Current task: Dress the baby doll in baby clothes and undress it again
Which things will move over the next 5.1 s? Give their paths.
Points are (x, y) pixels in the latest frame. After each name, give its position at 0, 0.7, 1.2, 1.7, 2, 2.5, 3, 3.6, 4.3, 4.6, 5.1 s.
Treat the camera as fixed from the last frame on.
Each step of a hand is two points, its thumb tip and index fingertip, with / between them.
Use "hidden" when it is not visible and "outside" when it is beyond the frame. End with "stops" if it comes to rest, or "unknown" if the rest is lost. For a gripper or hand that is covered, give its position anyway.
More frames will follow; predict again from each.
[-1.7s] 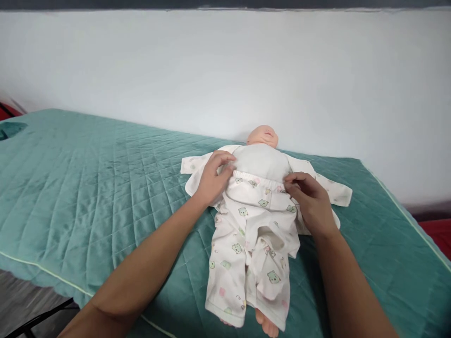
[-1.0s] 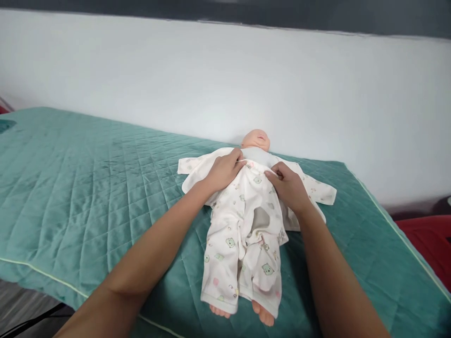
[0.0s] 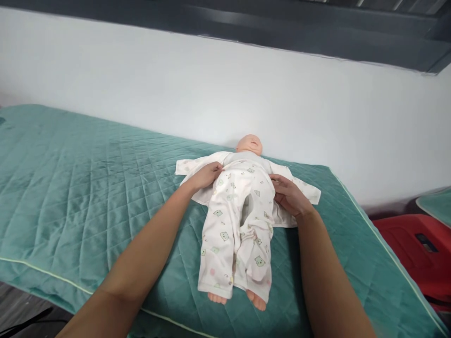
left hand: (224, 170)/(222, 174) (220, 178)/(221, 177) (220, 177)/(223, 178) (223, 183)/(226, 179) (228, 181)/(236, 174) (237, 176)/(239, 171) (237, 174)/(239, 171) (237, 172)/(239, 171) (237, 174)/(238, 175) (237, 174)/(239, 172) (235, 169)/(238, 169)
right hand: (269, 186)/(267, 178) (272, 187)/(272, 185) (269, 188)/(268, 193) unknown

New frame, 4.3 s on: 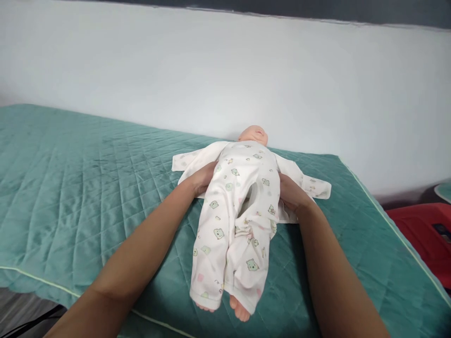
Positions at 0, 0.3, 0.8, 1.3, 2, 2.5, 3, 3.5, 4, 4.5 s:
left hand: (236, 168)/(238, 168) (237, 167)/(238, 165) (234, 163)/(237, 162) (229, 164)/(232, 167) (226, 164)/(232, 163) (216, 155)/(218, 152) (254, 146)/(250, 150) (254, 154)/(245, 155) (241, 145)/(232, 146) (230, 150)/(231, 151)

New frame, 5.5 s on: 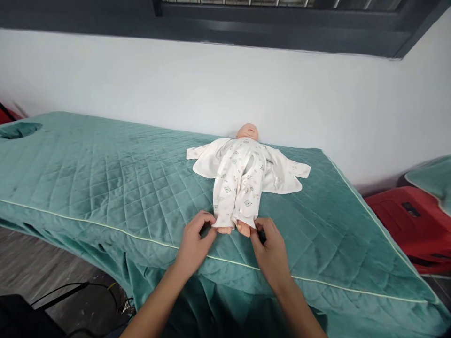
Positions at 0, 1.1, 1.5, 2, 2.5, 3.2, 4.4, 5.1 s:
left hand: (214, 225)/(217, 226) (241, 224)/(247, 220) (241, 243)/(251, 238) (214, 230)/(222, 224) (205, 228)/(209, 228) (213, 192)/(221, 189) (227, 182)/(231, 178) (206, 184)/(213, 188)
right hand: (253, 227)/(251, 229) (259, 237)/(255, 236) (263, 245)/(262, 243) (238, 233)/(234, 223) (237, 231)/(230, 232) (249, 239)/(243, 221) (255, 193)/(252, 195) (263, 190)/(263, 198)

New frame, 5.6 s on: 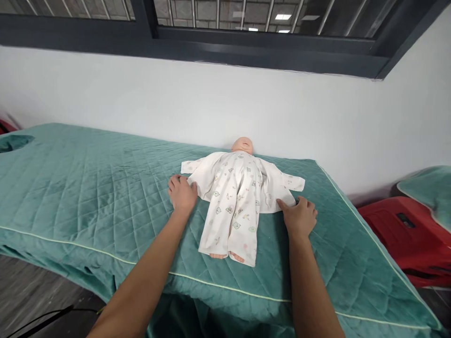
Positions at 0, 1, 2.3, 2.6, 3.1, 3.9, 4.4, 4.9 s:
left hand: (193, 183)/(187, 179) (202, 162)/(198, 168) (240, 148)/(240, 151) (241, 150)/(241, 152) (241, 149)/(242, 151) (245, 152)/(243, 151) (240, 156)/(245, 150) (240, 153)/(247, 154)
right hand: (281, 200)/(298, 197) (257, 153)/(257, 161) (246, 154)/(243, 150) (246, 153)/(243, 151) (246, 154)/(243, 151) (243, 157)/(243, 152) (242, 157)/(245, 154) (246, 157)/(245, 155)

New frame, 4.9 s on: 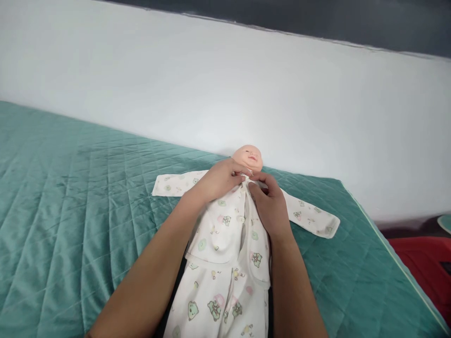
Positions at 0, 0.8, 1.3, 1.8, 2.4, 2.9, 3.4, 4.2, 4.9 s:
left hand: (244, 176)/(253, 177) (239, 173)/(251, 172) (236, 173)/(243, 174) (247, 191)/(242, 195) (247, 186)/(242, 193) (245, 186)/(243, 191) (252, 189)/(247, 192) (248, 192)/(245, 184) (241, 198)/(246, 191)
right hand: (252, 184)/(251, 179) (249, 183)/(239, 173) (256, 185)/(251, 176) (247, 200)/(258, 207) (253, 189)/(253, 195) (252, 189)/(252, 192) (245, 195)/(244, 194) (248, 195)/(244, 192) (247, 189)/(248, 192)

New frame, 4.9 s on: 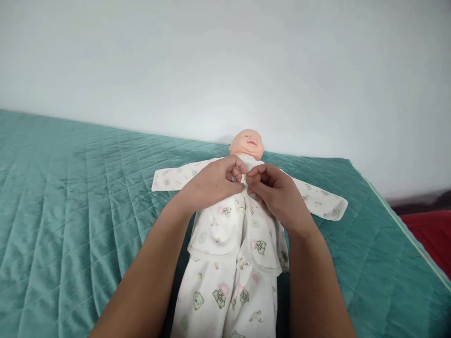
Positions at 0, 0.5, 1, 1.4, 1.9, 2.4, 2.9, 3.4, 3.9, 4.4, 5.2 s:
white printed baby shirt: (238, 204) (239, 210) (241, 208) (240, 211) (239, 213) (240, 210) (239, 209) (237, 213) (237, 200) (240, 189) (239, 192)
left hand: (242, 187)/(247, 179) (250, 190)/(233, 205) (239, 219)/(240, 224) (246, 217)/(244, 220) (245, 215)/(241, 217) (241, 215)/(242, 214) (243, 223)/(243, 218) (230, 218)/(237, 210) (203, 192)/(213, 175) (166, 193)/(166, 171) (151, 186)/(155, 169)
right hand: (247, 177)/(249, 180) (250, 184)/(251, 186) (244, 223)/(260, 231) (253, 215)/(258, 226) (249, 209)/(249, 222) (256, 203)/(251, 216) (256, 204)/(252, 216) (281, 203)/(278, 217) (261, 211)/(265, 182) (313, 252)/(332, 221) (333, 209)/(337, 197)

